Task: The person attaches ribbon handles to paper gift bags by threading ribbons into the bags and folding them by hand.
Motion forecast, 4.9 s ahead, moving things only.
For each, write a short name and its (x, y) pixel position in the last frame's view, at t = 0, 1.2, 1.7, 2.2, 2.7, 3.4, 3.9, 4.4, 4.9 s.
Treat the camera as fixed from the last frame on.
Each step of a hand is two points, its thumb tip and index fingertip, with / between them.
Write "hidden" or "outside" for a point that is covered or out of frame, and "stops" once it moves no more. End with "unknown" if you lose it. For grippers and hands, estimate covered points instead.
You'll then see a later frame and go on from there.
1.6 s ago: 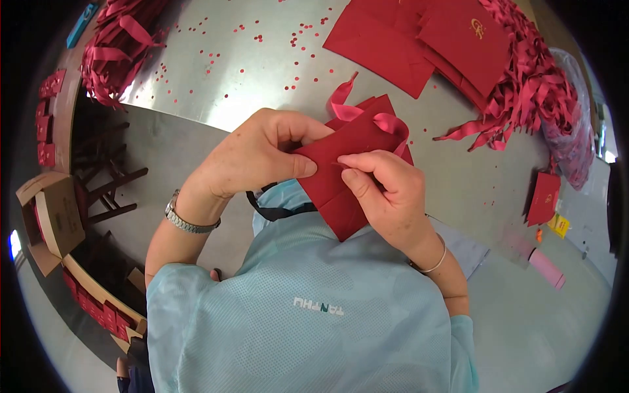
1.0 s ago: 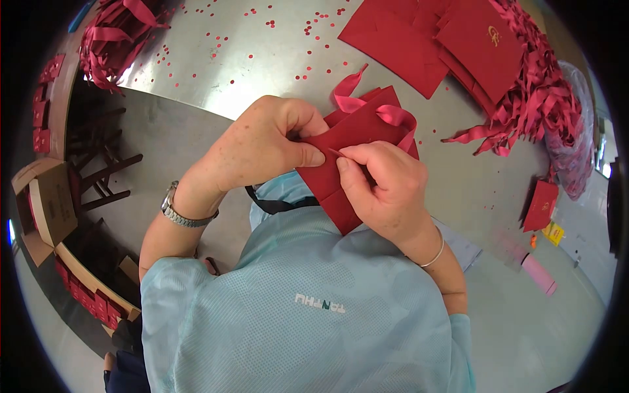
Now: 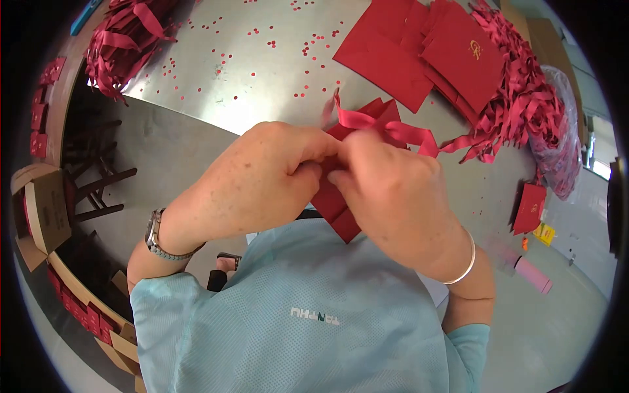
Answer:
red paper gift bag with gold logo: (349, 172) (378, 185) (370, 173) (363, 168) (369, 168) (366, 184) (358, 178) (358, 164) (356, 160)
pink satin ribbon: (403, 133) (387, 141) (383, 141) (372, 137) (381, 138) (361, 111) (361, 148) (359, 146) (356, 127)
left hand: (311, 171)/(334, 153) (315, 128)/(317, 130) (307, 112)/(308, 113) (279, 89)/(287, 70) (327, 146)/(344, 138) (315, 137)/(322, 133) (312, 133)/(318, 129) (306, 117)/(313, 113) (338, 83)/(360, 68)
right hand: (344, 175)/(353, 162) (371, 205)/(390, 190) (381, 187)/(422, 143) (373, 184)/(403, 146) (373, 183)/(402, 149) (367, 147)/(380, 137) (353, 159)/(363, 160) (373, 177)/(409, 145) (369, 178)/(398, 146)

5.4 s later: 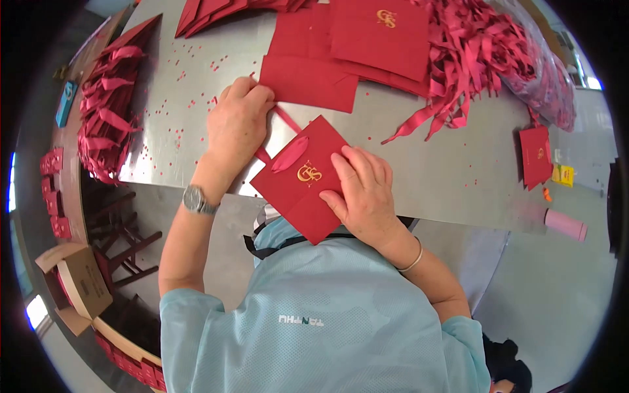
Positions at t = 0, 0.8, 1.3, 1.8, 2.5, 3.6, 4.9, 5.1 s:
red paper gift bag with gold logo: (305, 181) (325, 172) (346, 161) (339, 169) (332, 177) (329, 179) stops
pink satin ribbon: (291, 154) (266, 182) (320, 85) (317, 88) (315, 101) (315, 100) (311, 102) (310, 102)
pink satin ribbon: (415, 121) (451, 120) (447, 131) (425, 157) (414, 149) (416, 136) stops
left hand: (264, 102)/(268, 93) (271, 152)/(282, 134) (301, 192)/(319, 174) (329, 147)/(324, 122) (324, 148)/(330, 142) stops
right hand: (326, 195)/(337, 157) (424, 153)/(428, 148) (385, 168)/(392, 165) (355, 166)/(362, 164) (344, 143)/(349, 143) (345, 144)/(347, 140) stops

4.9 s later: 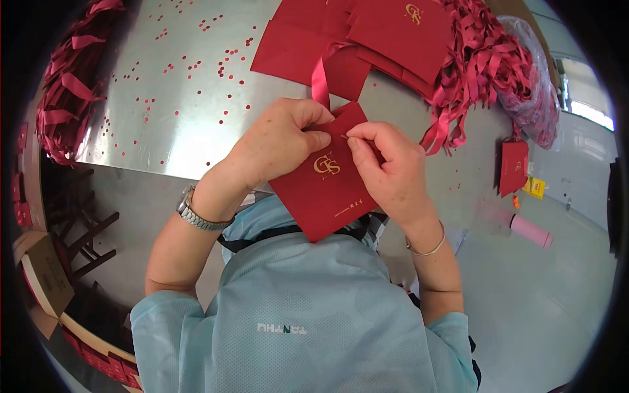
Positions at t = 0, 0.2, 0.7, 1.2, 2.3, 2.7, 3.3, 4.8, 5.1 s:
red paper gift bag with gold logo: (327, 177) (326, 176) (320, 179) (325, 175) (319, 177) (319, 176) (317, 176) (313, 180) (316, 176)
pink satin ribbon: (320, 84) (320, 84) (320, 81) (316, 81) (315, 82) (314, 82) (314, 82) (308, 88) (307, 85)
pink satin ribbon: (428, 143) (427, 143) (422, 142) (424, 134) (425, 126) (420, 131) (419, 136) hidden hidden
left hand: (326, 138)/(330, 131) (325, 139)/(328, 132) (323, 136)/(326, 126) (324, 136)/(327, 129) (312, 136)/(322, 129) (311, 138)/(322, 130) (316, 136)/(321, 128) (306, 148)/(321, 139) (315, 139)/(326, 131)
right hand: (354, 141)/(357, 136) (350, 139)/(354, 137) (338, 140)/(345, 144) (351, 137)/(354, 134) (348, 130)/(348, 130) (344, 133)/(346, 132) (338, 132)/(339, 130) (336, 139)/(341, 131) (346, 136)/(347, 132)

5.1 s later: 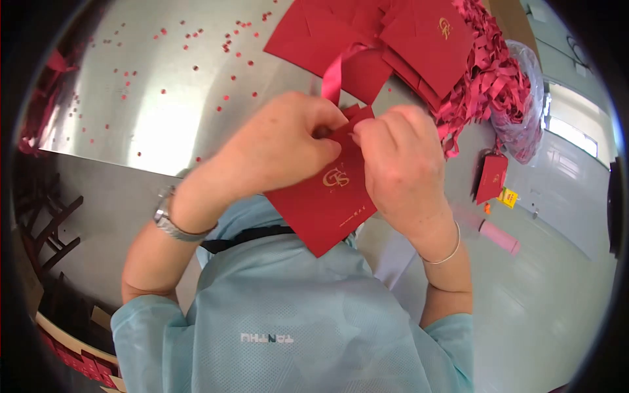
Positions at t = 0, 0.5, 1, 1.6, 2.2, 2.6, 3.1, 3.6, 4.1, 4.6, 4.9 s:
red paper gift bag with gold logo: (329, 185) (340, 200) (344, 224) (330, 253) (360, 238) (375, 217) (394, 219) (408, 223) (390, 234) (376, 243) (369, 237)
pink satin ribbon: (332, 81) (329, 82) (316, 127) (288, 181) (337, 199) hidden hidden hidden hidden hidden hidden
pink satin ribbon: hidden hidden hidden hidden (396, 172) (415, 158) (452, 205) (443, 253) (433, 230) (419, 201) (408, 179)
left hand: (333, 144)/(342, 135) (337, 155)/(333, 148) (353, 205)/(358, 193) (347, 236)/(352, 226) (341, 148)/(358, 135) (365, 165)/(386, 144) (426, 178)/(433, 160) (411, 146)/(409, 129) (377, 126)/(360, 107) (347, 153)/(351, 133) (356, 194)/(369, 189)
right hand: (366, 146)/(371, 143) (357, 135)/(363, 136) (373, 177)/(370, 175) (361, 240)/(373, 218) (394, 217)/(408, 201) (421, 194)/(422, 181) (423, 228)/(439, 216) (434, 271)/(442, 255) (464, 271)/(466, 257) (458, 265)/(460, 255) (383, 225)/(385, 218)

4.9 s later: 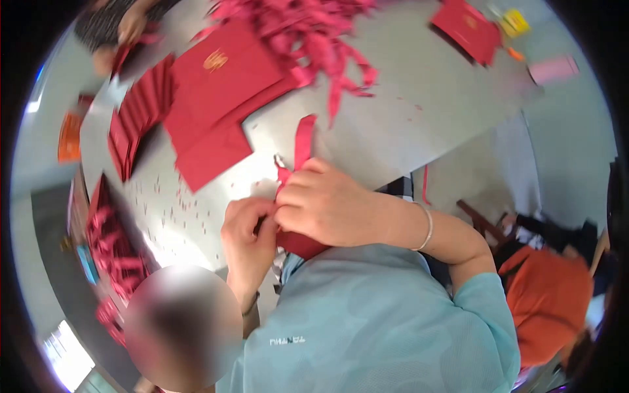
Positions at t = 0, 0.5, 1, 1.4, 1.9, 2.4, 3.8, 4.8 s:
red paper gift bag with gold logo: (305, 236) (290, 232) (289, 235) (284, 237) (274, 238) (276, 240) (281, 244) (297, 223)
pink satin ribbon: hidden (263, 193) (267, 192) (264, 197) (253, 198) (248, 196) (252, 200) (261, 197)
pink satin ribbon: (285, 177) (272, 174) (268, 179) (260, 183) (248, 182) (250, 180) (252, 183) (262, 179)
left hand: (272, 218)/(271, 210) (266, 232)/(262, 222) (266, 227)/(268, 219) (265, 236)/(266, 226) (256, 235)/(255, 223) (256, 233)/(252, 222) (258, 232)/(256, 225) (245, 233)/(250, 225)
right hand: (296, 223)/(295, 218) (287, 208)/(281, 202) (281, 226)/(278, 220) (274, 229)/(271, 228) (266, 222)/(272, 224) (275, 222)/(273, 223) (269, 227)/(273, 229) (266, 248)/(264, 230)

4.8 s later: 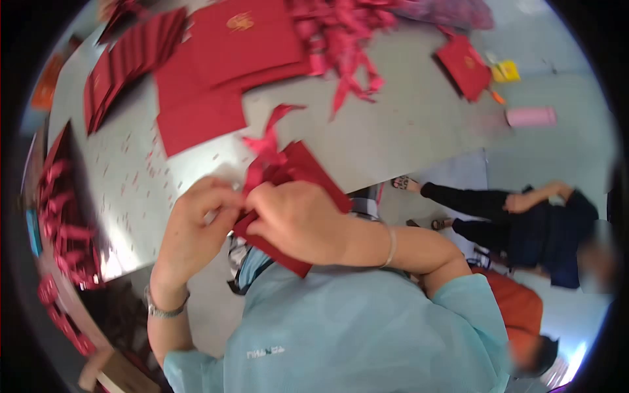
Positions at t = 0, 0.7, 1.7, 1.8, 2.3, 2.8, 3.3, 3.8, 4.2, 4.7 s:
red paper gift bag with gold logo: (293, 206) (345, 187) (293, 180) (304, 174) (294, 175) (295, 188) (294, 218) (309, 221) (363, 195) (476, 67)
pink satin ribbon: (258, 172) (295, 128) (302, 109) (302, 109) (305, 116) (308, 122) (302, 141) (317, 140) (308, 132) (503, 60)
pink satin ribbon: (263, 152) (289, 148) (284, 157) (295, 169) (291, 162) (286, 166) (290, 192) (294, 196) (292, 171) (479, 52)
left hand: (231, 210)/(239, 202) (235, 198)/(241, 191) (290, 138)/(291, 133) (289, 136)/(290, 131) (278, 122)/(278, 119) (249, 135)/(254, 121) (274, 205)/(269, 189) (275, 208)/(253, 194) (267, 177)/(248, 158) (290, 169)/(283, 153)
right hand: (251, 231)/(256, 209) (260, 238)/(281, 211) (287, 178)/(282, 157) (309, 137)/(309, 124) (309, 150)/(316, 144) (308, 154)/(313, 148) (304, 180)/(310, 173) (317, 176)/(323, 172) (350, 192)/(347, 182) (477, 74)/(488, 77)

